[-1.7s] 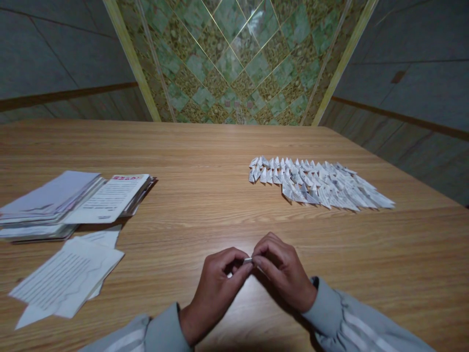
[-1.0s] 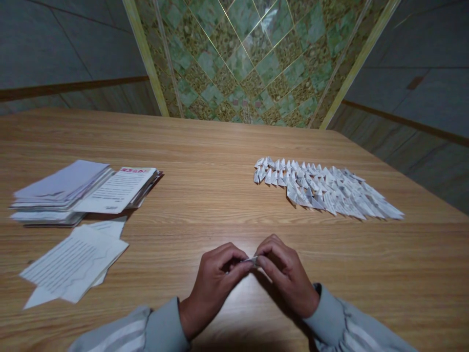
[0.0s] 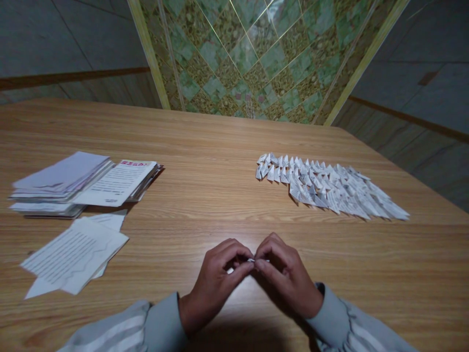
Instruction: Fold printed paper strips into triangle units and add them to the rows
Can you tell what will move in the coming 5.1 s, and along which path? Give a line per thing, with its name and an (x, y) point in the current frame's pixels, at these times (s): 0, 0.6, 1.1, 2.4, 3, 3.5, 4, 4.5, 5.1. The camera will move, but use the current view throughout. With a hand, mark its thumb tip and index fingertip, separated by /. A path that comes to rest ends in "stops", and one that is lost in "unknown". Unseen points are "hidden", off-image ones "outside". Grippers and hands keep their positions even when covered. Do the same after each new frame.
folded paper boat: (252, 262) (250, 264) (252, 258) (252, 262) (251, 269) (251, 264) (253, 258) (251, 241) (252, 254)
left hand: (253, 263)/(252, 266) (251, 262)/(253, 271) (252, 257)/(255, 262) (254, 259)/(252, 266) (253, 256)/(251, 267) (253, 254)/(251, 265) (245, 246)/(245, 252) (229, 231)/(232, 236) (237, 239)/(237, 245)
right hand: (256, 260)/(259, 267) (257, 259)/(259, 267) (256, 257)/(259, 264) (257, 255)/(258, 264) (254, 256)/(257, 266) (255, 255)/(256, 263) (262, 249)/(263, 257) (278, 239)/(274, 244) (257, 260)/(256, 249)

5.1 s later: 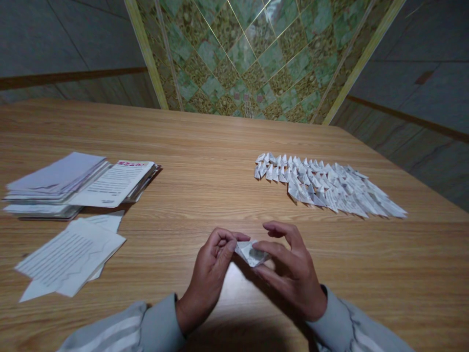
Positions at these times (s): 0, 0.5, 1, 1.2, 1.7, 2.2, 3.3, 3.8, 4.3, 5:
folded paper boat: (251, 253) (251, 248) (250, 249) (250, 249) (253, 250) (252, 245) (282, 190) (283, 188) (282, 189) (279, 189)
left hand: (235, 239)/(235, 245) (235, 246)/(235, 247) (248, 248)/(236, 243) (247, 248)/(236, 240) (255, 256)/(243, 240) (240, 235)/(240, 244) (233, 233)/(235, 225) (234, 236)/(236, 228) stops
right hand: (255, 260)/(254, 248) (259, 254)/(263, 261) (260, 249)/(263, 256) (257, 251)/(259, 243) (255, 255)/(261, 257) (260, 246)/(258, 251) (287, 198)/(288, 203) (292, 196)/(297, 196) (295, 196)/(295, 199) (288, 195)/(290, 194)

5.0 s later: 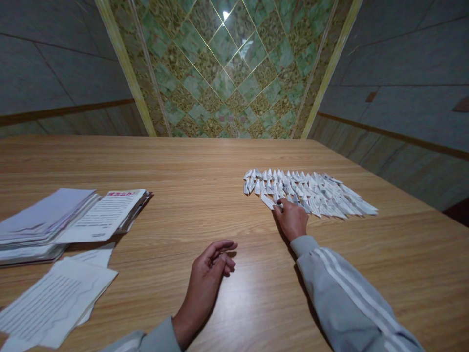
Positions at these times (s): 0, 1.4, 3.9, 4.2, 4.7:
printed paper sheet: (103, 215) (103, 215) (104, 216) (196, 215) (250, 271)
left hand: (229, 253)/(232, 246) (230, 251)/(235, 244) (86, 210)/(84, 209) (175, 245)/(182, 242) (237, 298)/(242, 286)
right hand: (276, 206)/(279, 205) (262, 220)/(267, 228) (246, 258)/(249, 268) (254, 249)/(253, 221) (266, 274)/(260, 275)

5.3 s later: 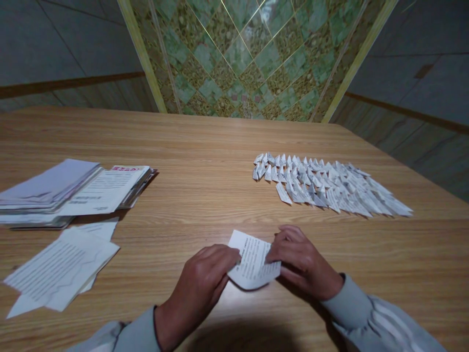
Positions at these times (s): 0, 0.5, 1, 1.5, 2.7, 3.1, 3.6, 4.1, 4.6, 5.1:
printed paper sheet: (253, 261) (250, 257) (249, 251) (249, 246) (249, 248) (249, 249) (249, 247) (249, 258) (252, 246) (252, 244)
left hand: (236, 268)/(243, 261) (238, 272)/(246, 277) (230, 270)/(230, 271) (244, 297)/(260, 262) (240, 321)/(259, 265) (224, 313)/(244, 275) (240, 266)/(244, 268) (238, 270)/(249, 268) (243, 254)/(240, 254) (239, 246)/(243, 221)
right hand: (273, 261)/(268, 263) (266, 277)/(264, 271) (261, 251)/(269, 258) (261, 247)/(268, 251) (263, 251)/(265, 220) (270, 249)/(268, 220) (255, 261)/(253, 261) (262, 254)/(259, 259) (257, 265)/(263, 264) (258, 247)/(266, 256)

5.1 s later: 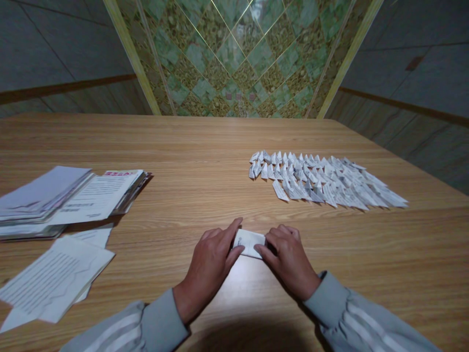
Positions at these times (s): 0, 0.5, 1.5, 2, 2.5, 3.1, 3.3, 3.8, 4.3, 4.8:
left hand: (237, 246)/(240, 221) (237, 247)/(242, 222) (235, 245)/(242, 221) (238, 246)/(245, 241) (248, 259)/(251, 251) (228, 267)/(239, 255) (229, 265)/(238, 255) (234, 261)/(244, 251) (240, 261)/(243, 262) (242, 262)/(238, 266)
right hand: (256, 246)/(265, 254) (256, 246)/(265, 254) (260, 257)/(266, 258) (262, 258)/(260, 233) (260, 277)/(264, 275) (264, 269)/(268, 279) (266, 266)/(272, 277) (262, 250)/(269, 253) (255, 266)/(255, 263) (256, 267)/(259, 267)

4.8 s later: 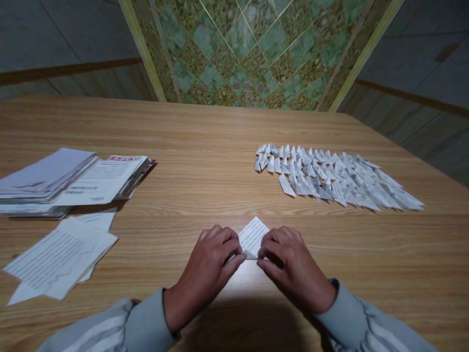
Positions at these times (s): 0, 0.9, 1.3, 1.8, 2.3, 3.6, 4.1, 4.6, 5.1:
printed paper sheet: (253, 240) (253, 237) (253, 237) (253, 235) (250, 240) (246, 253) (246, 252) (247, 252) (243, 248)
left hand: (245, 255)/(240, 258) (242, 245)/(236, 246) (241, 244)/(234, 245) (254, 255)/(251, 255) (245, 268)/(248, 259) (231, 297)/(246, 276) (236, 304)/(253, 267) (234, 308)/(252, 268) (233, 310)/(251, 269)
right hand: (258, 260)/(262, 260) (261, 251)/(263, 255) (263, 253)/(264, 254) (264, 250)/(262, 251) (251, 258)/(255, 263) (255, 252)/(261, 252) (255, 251)/(261, 253) (263, 247)/(267, 243) (248, 267)/(242, 262)

